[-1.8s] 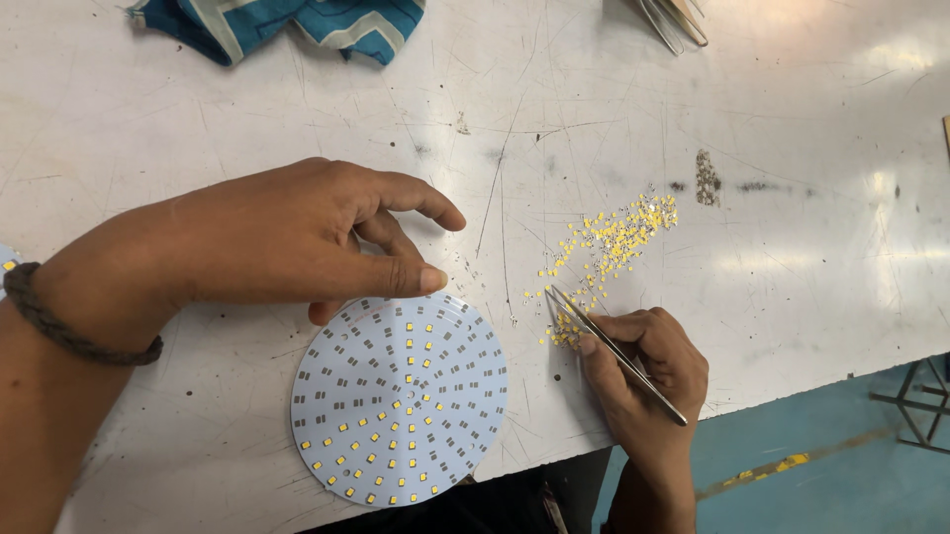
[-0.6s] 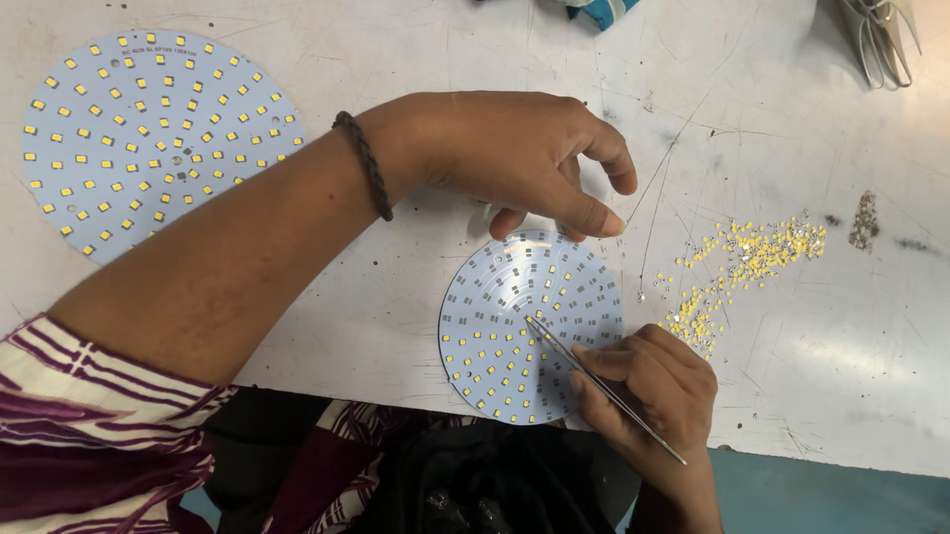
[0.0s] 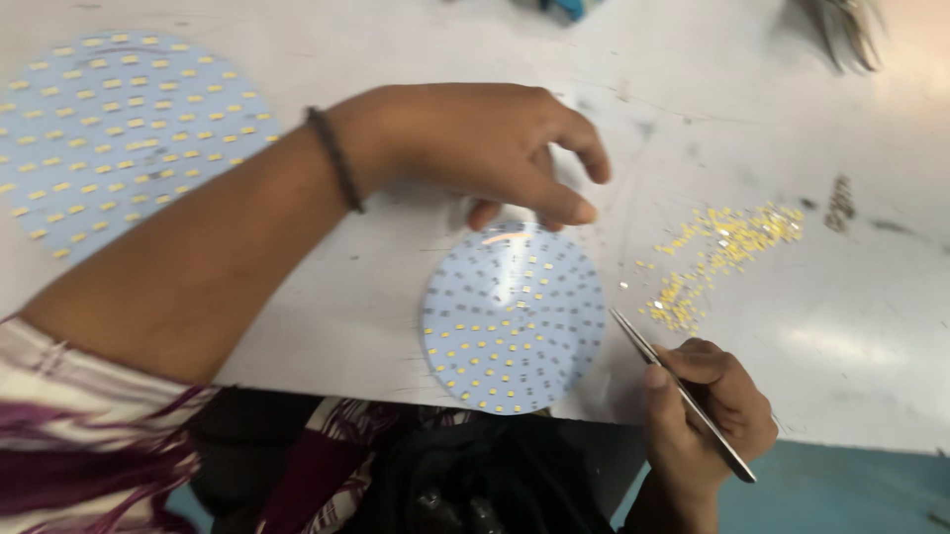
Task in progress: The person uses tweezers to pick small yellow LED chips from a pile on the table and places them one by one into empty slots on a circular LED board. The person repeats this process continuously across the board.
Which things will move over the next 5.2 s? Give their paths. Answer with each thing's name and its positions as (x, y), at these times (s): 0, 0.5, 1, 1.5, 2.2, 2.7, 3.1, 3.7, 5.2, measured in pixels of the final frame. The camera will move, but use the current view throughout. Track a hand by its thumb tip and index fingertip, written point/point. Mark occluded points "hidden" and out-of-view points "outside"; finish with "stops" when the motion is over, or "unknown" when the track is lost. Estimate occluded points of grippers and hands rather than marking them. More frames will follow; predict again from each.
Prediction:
metal tweezers: (681, 393) (693, 405) (683, 398) (694, 398) (621, 403) (692, 397) (687, 393) (560, 444) (659, 423)
yellow LED chip: hidden hidden hidden hidden hidden (632, 316) (629, 313) (514, 346) hidden
left hand: (579, 223)/(592, 179) (588, 230)/(592, 184) (588, 233)/(588, 182) (573, 224)/(586, 182) (563, 223)/(578, 176) (576, 229)/(574, 188) (567, 225)/(571, 183) (551, 213)/(563, 158) (547, 211)/(560, 171)
right hand: (650, 359)/(662, 362) (672, 375)/(679, 374) (659, 365)/(672, 363) (665, 369)/(673, 363) (591, 391)/(609, 377) (667, 368)/(678, 364) (664, 365)/(676, 361) (538, 410)/(561, 411) (639, 386)/(648, 393)

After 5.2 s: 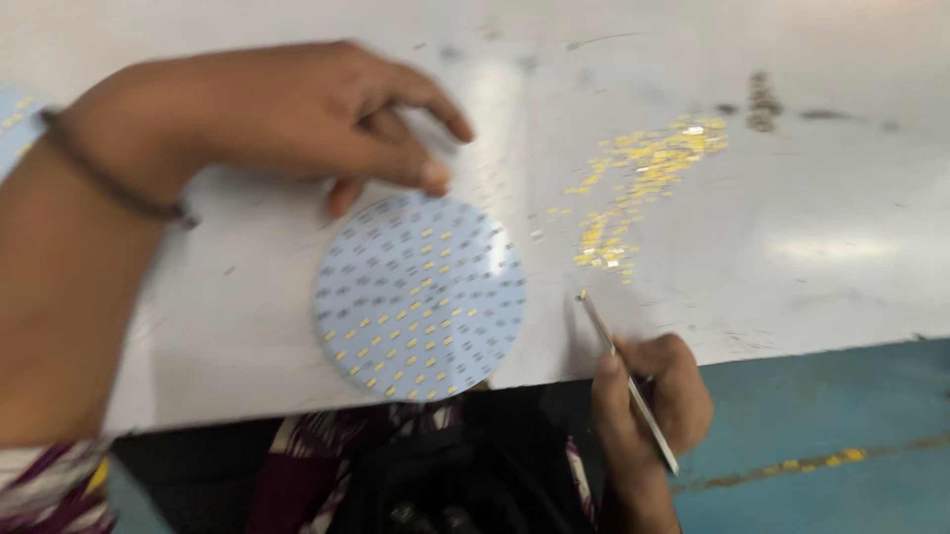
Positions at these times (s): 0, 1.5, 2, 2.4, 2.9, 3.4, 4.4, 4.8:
metal tweezers: (629, 384) (668, 374) (534, 451) (509, 444) (635, 365) (621, 356) (617, 352) (624, 355)
yellow LED chip: hidden (628, 286) (481, 366) (457, 359) hidden hidden hidden hidden
left hand: (442, 188)/(468, 142) (450, 176)/(447, 143) (443, 179)/(472, 134) (431, 175)/(448, 118) (450, 173)/(470, 128) (455, 178)/(466, 133) stops
right hand: (603, 349)/(615, 354) (648, 337)/(663, 349) (517, 407)/(536, 410) (482, 408)/(500, 413) (607, 335)/(622, 340) (598, 323)/(621, 338) (591, 326)/(613, 336) (601, 329)/(619, 334)

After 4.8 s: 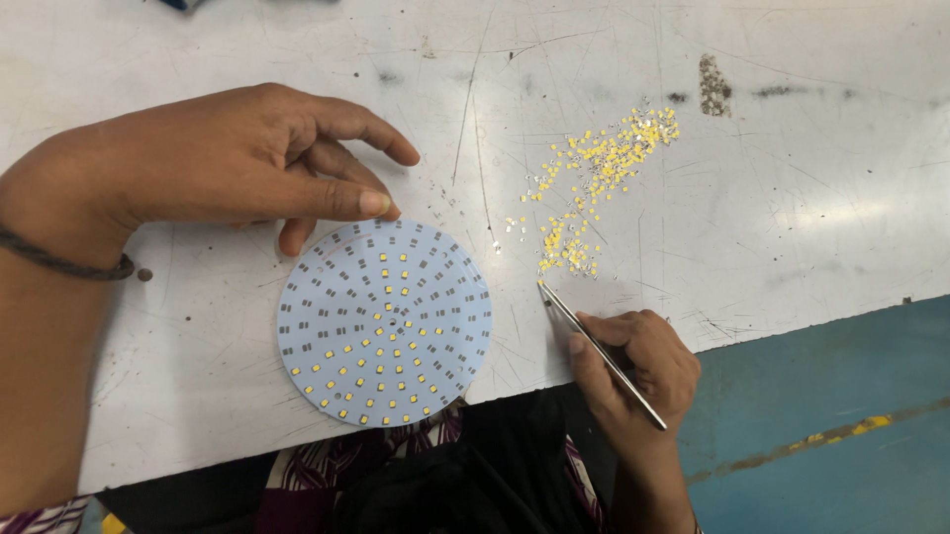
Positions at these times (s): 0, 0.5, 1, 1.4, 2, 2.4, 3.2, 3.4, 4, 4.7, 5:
metal tweezers: (603, 356) (524, 467) (514, 478) (677, 257) (591, 368) (579, 362) (587, 356) (582, 378) (556, 392) (580, 384) (523, 400)
yellow LED chip: (540, 282) (452, 392) hidden hidden hidden hidden hidden hidden hidden hidden hidden
yellow LED chip: hidden hidden hidden hidden (496, 303) (496, 303) (502, 298) (487, 330) hidden hidden hidden
yellow LED chip: hidden hidden hidden hidden (505, 329) (505, 329) (505, 329) (505, 329) (505, 329) (491, 332) (434, 344)
left hand: (391, 214)/(400, 166) (362, 209)/(381, 141) (372, 211)/(402, 147) (398, 204)/(418, 147) (387, 213)/(410, 156) (381, 215)/(412, 158) (373, 215)/(407, 155) (371, 218)/(397, 157) stops
right hand: (576, 333)/(594, 336) (488, 436)/(507, 433) (489, 434)/(507, 436) (654, 237)/(671, 239) (558, 345)/(582, 346) (545, 341)/(572, 344) (550, 342)/(573, 337) (538, 362)/(559, 356) (523, 376)/(540, 363) (539, 368)/(559, 359) (487, 383)/(510, 374)

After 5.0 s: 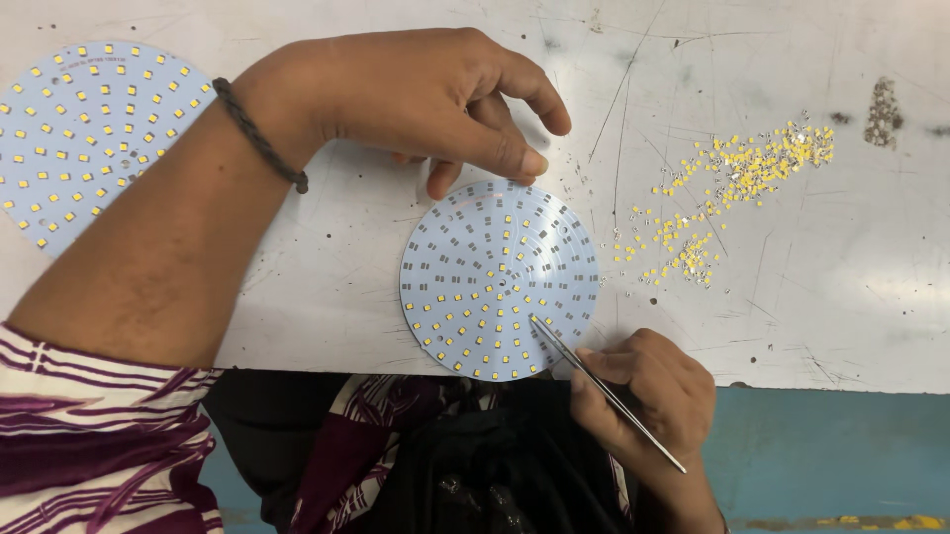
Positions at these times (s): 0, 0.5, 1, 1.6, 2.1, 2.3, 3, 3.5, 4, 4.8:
metal tweezers: (609, 393) (603, 394) (694, 350) (697, 351) (587, 431) (594, 423) (676, 353) (680, 350) (676, 351) (607, 422)
yellow LED chip: hidden hidden (627, 266) (629, 266) (530, 339) (535, 333) hidden hidden hidden hidden
yellow LED chip: hidden hidden hidden hidden hidden hidden (619, 262) (619, 262) (617, 265) (546, 341)
left hand: (527, 179)/(549, 126) (536, 177)/(559, 134) (551, 178)/(568, 134) (549, 177)/(571, 134) (523, 175)/(547, 123) (526, 174)/(549, 123) (546, 176)/(565, 130) (536, 172)/(564, 136) (542, 179)/(558, 134) (526, 169)/(543, 117)
right hand: (576, 367)/(602, 365) (576, 364)/(600, 364) (663, 324)/(682, 316) (667, 327)/(688, 321) (560, 389)/(583, 395) (565, 384)/(587, 385) (651, 319)/(669, 318) (652, 316)/(673, 314) (649, 318)/(666, 313) (578, 389)/(603, 394)

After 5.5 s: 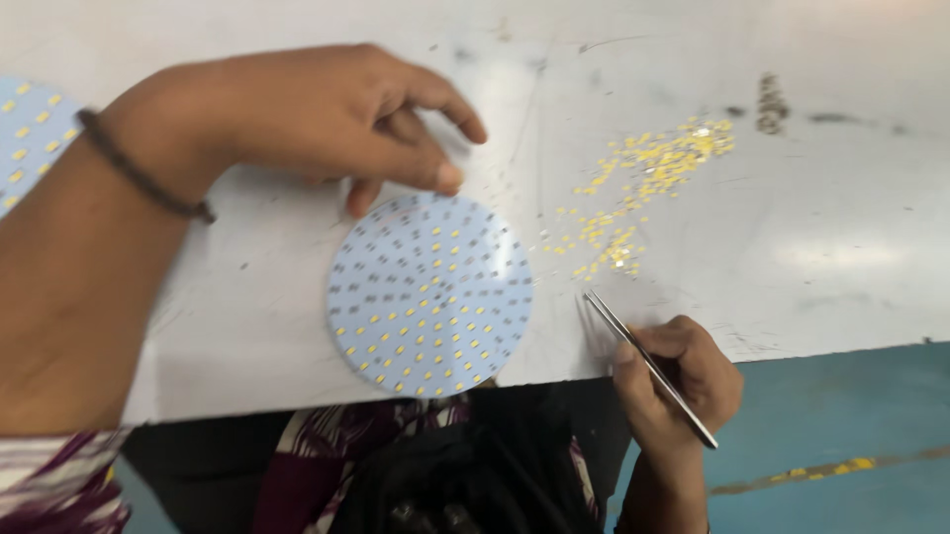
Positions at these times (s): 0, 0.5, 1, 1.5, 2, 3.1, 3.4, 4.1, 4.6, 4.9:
metal tweezers: (652, 369) (664, 366) (660, 360) (579, 453) (580, 438) (652, 359) (634, 390) (649, 428) (658, 362) (659, 358)
yellow LED chip: hidden (599, 288) (594, 288) (507, 374) hidden hidden hidden hidden hidden hidden
yellow LED chip: hidden hidden hidden hidden hidden (591, 282) (558, 319) hidden hidden hidden
left hand: (458, 194)/(484, 142) (469, 195)/(482, 149) (463, 193)/(479, 147) (456, 196)/(470, 136) (461, 194)/(483, 147) (480, 194)/(491, 147) (467, 192)/(487, 144) (479, 192)/(497, 141) stops
right hand: (623, 340)/(637, 347) (635, 335)/(652, 339) (634, 334)/(651, 340) (544, 419)/(565, 421) (554, 400)/(577, 401) (626, 330)/(642, 332) (599, 362)/(619, 361) (597, 366)/(620, 376) (632, 329)/(650, 336) (632, 330)/(648, 337)

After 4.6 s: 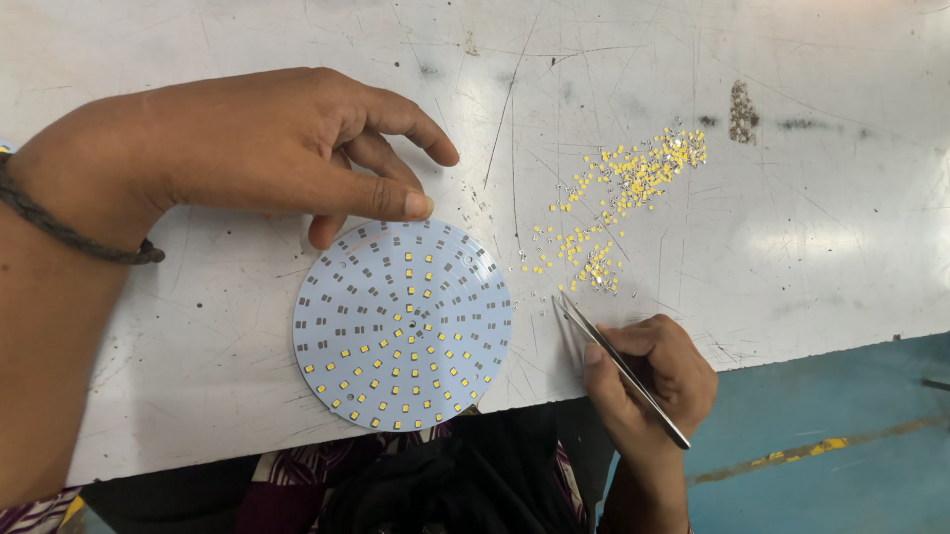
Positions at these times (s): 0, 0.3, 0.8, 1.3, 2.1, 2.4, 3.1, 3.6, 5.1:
metal tweezers: (623, 371) (623, 368) (567, 425) (650, 365) (586, 387) (581, 381) (655, 349) (653, 352) (623, 330)
yellow LED chip: (561, 288) (558, 291) (479, 367) hidden hidden hidden hidden hidden hidden
left hand: (426, 216)/(444, 158) (428, 216)/(444, 160) (410, 222)/(427, 158) (421, 216)/(430, 164) (405, 219)/(429, 159) (407, 221)/(428, 158) (429, 221)/(438, 164) stops
right hand: (596, 339)/(614, 345) (596, 341)/(612, 346) (526, 402)/(552, 402) (617, 333)/(627, 339) (550, 377)/(567, 366) (538, 374)/(554, 363) (622, 329)/(633, 326) (617, 333)/(629, 331) (586, 315)/(603, 299)

